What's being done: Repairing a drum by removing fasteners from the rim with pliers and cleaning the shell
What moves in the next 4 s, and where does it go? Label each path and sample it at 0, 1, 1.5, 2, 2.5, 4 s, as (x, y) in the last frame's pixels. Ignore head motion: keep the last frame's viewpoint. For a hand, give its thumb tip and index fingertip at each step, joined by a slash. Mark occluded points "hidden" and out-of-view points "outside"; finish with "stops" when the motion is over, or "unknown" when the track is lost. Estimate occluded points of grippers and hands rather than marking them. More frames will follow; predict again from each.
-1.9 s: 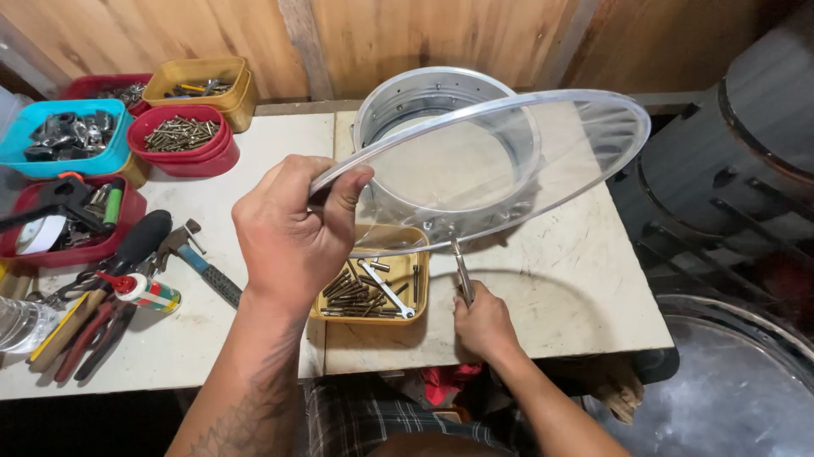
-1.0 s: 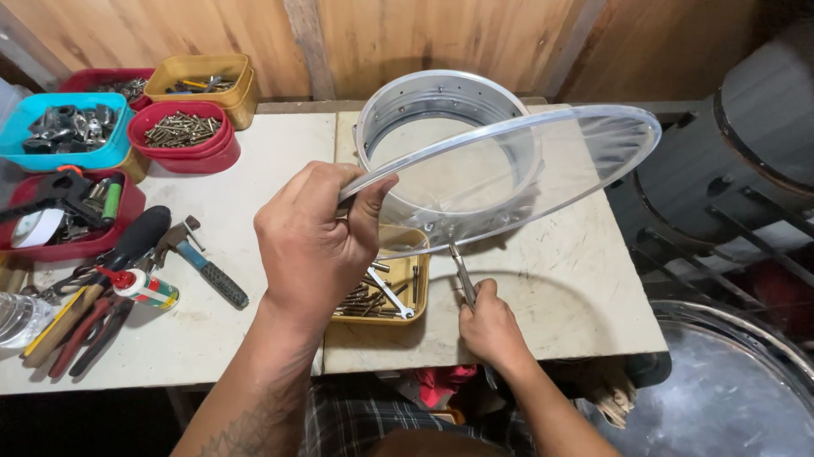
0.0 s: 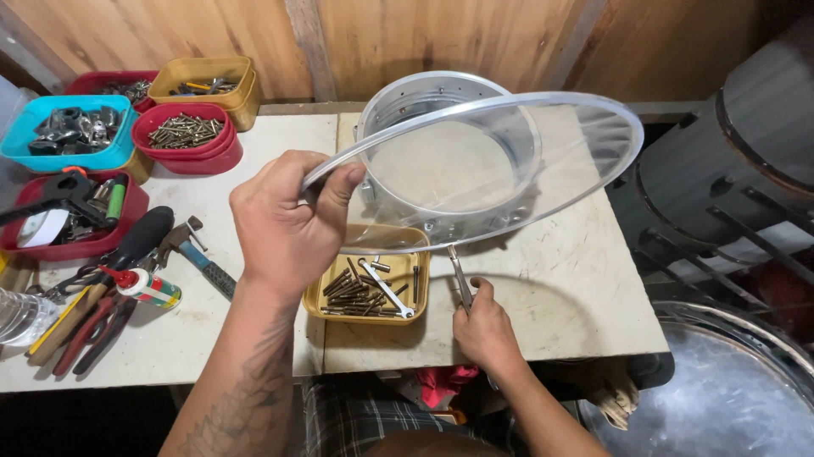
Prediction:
clear drumhead with metal rim: (471, 174) (468, 190) (461, 178) (467, 177) (468, 180) (487, 192)
left hand: (354, 165)/(333, 174) (350, 195)/(328, 205) (348, 181)/(323, 191) (352, 180)/(330, 188) (354, 188)/(329, 197) (380, 193)/(365, 207)
right hand: (465, 310)/(475, 282) (457, 304)/(467, 302) (462, 303)/(473, 299) (456, 303)/(462, 296) (461, 302)/(462, 303) (459, 300)/(465, 305)

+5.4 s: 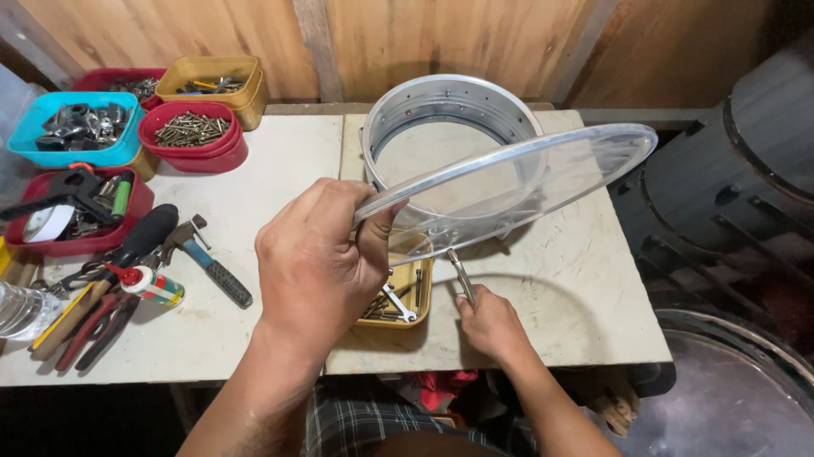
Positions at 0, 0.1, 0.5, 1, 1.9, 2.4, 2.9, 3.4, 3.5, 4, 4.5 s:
clear drumhead with metal rim: (496, 194) (496, 195) (500, 199) (490, 190) (493, 186) (491, 182) (472, 164) (498, 184) (507, 195) (486, 170) (489, 172)
left hand: (384, 199)/(371, 210) (383, 199)/(370, 209) (389, 202)/(377, 211) (375, 259)/(377, 252) (402, 268)/(414, 265) (403, 270)/(415, 265) (401, 268)/(411, 263) (402, 270)/(412, 265) (399, 266)/(407, 262) (402, 270)/(413, 266) (403, 270)/(414, 266)
right hand: (460, 299)/(467, 306) (461, 298)/(467, 307) (463, 297)/(468, 303) (462, 296)/(467, 303) (474, 304)/(479, 306) (482, 302)/(483, 300) (482, 305)/(482, 302) (483, 305)/(481, 301) (481, 304)/(480, 299) (473, 303)/(475, 302) (471, 299)/(474, 302)

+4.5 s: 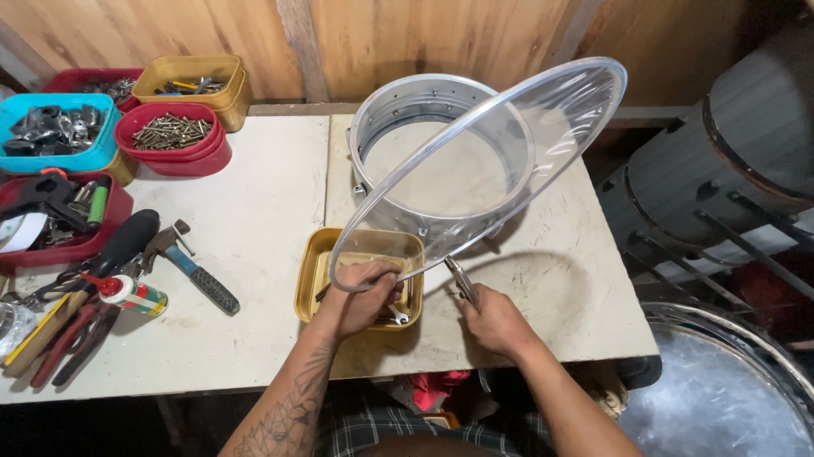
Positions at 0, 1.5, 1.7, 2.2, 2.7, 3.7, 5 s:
clear drumhead with metal rim: (478, 175) (458, 167) (463, 176) (457, 170) (476, 183) (477, 192) (472, 181)
left hand: (394, 276)/(404, 271) (385, 281)/(396, 276) (385, 282)/(395, 276) (382, 286)/(393, 281) stops

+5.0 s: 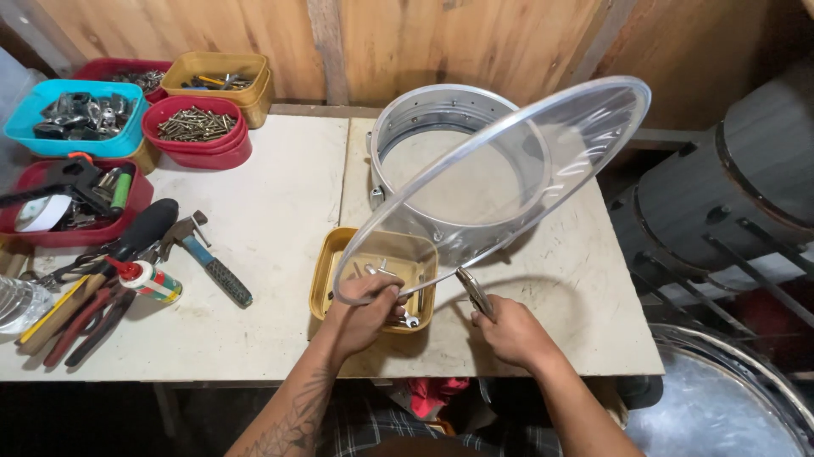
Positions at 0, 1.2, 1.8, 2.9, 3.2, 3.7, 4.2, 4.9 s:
clear drumhead with metal rim: (492, 190) (497, 207) (503, 210) (479, 189) (485, 195) (485, 195) (496, 197) (490, 204)

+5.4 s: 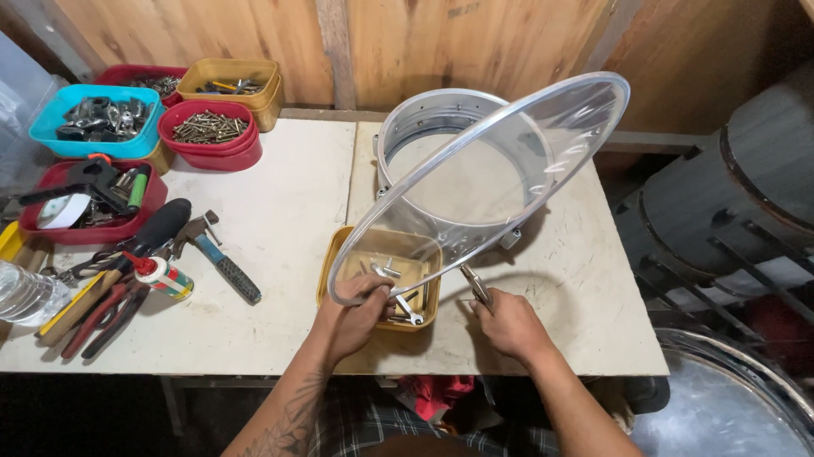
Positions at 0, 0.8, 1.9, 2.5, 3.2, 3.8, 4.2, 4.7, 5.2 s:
clear drumhead with metal rim: (480, 188) (487, 194) (501, 212) (488, 200) (493, 211) (507, 222) (502, 214) (508, 226) (500, 219)
left hand: (391, 293)/(402, 288) (394, 295)/(404, 289) (394, 297)/(403, 294) (392, 297)/(403, 291) (389, 295)/(397, 291) (389, 292)/(395, 301) (395, 294)/(400, 298) (388, 292)/(392, 302) (386, 294)/(390, 301)

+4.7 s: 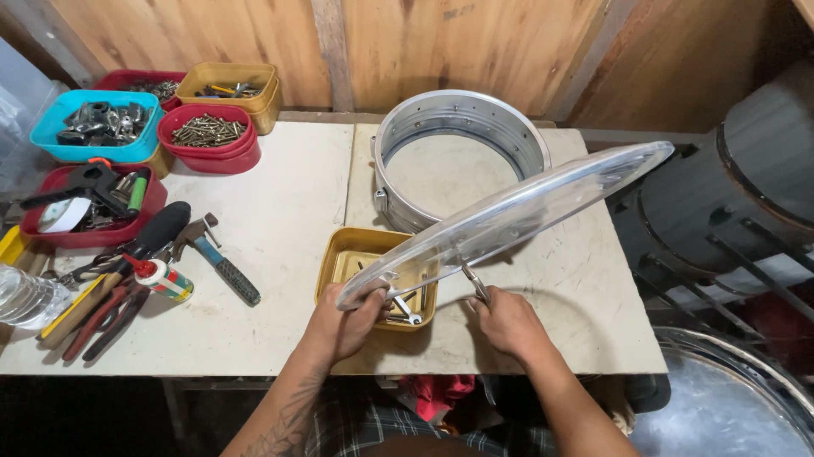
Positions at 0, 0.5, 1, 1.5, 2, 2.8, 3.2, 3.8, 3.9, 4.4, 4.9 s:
clear drumhead with metal rim: (504, 225) (496, 218) (495, 215) (499, 218) (491, 209) (490, 208) (486, 206) (490, 206) (486, 200) (476, 184) (525, 246)
metal pliers: (481, 288) (482, 287) (483, 286) (483, 286) (484, 286) (484, 287) (484, 287) (464, 290) (459, 287) (457, 288) (466, 292)
left hand: (386, 291)/(389, 301) (383, 293)/(388, 300) (388, 296)/(395, 298) (385, 290)/(394, 299) (388, 292)/(397, 291) (386, 292)/(396, 289) (388, 293)/(398, 291) (415, 301)/(408, 289) (420, 301)/(411, 293) (406, 289)/(407, 306) (403, 291)/(398, 301)
right hand: (476, 302)/(485, 307) (478, 301)/(485, 307) (478, 299)/(485, 307) (477, 300)/(484, 307) (479, 298)/(487, 306) (480, 298)/(487, 305) (477, 300)/(484, 303) (457, 303)/(466, 307) (451, 302)/(460, 308) (448, 301)/(461, 312) (455, 302)/(465, 313)

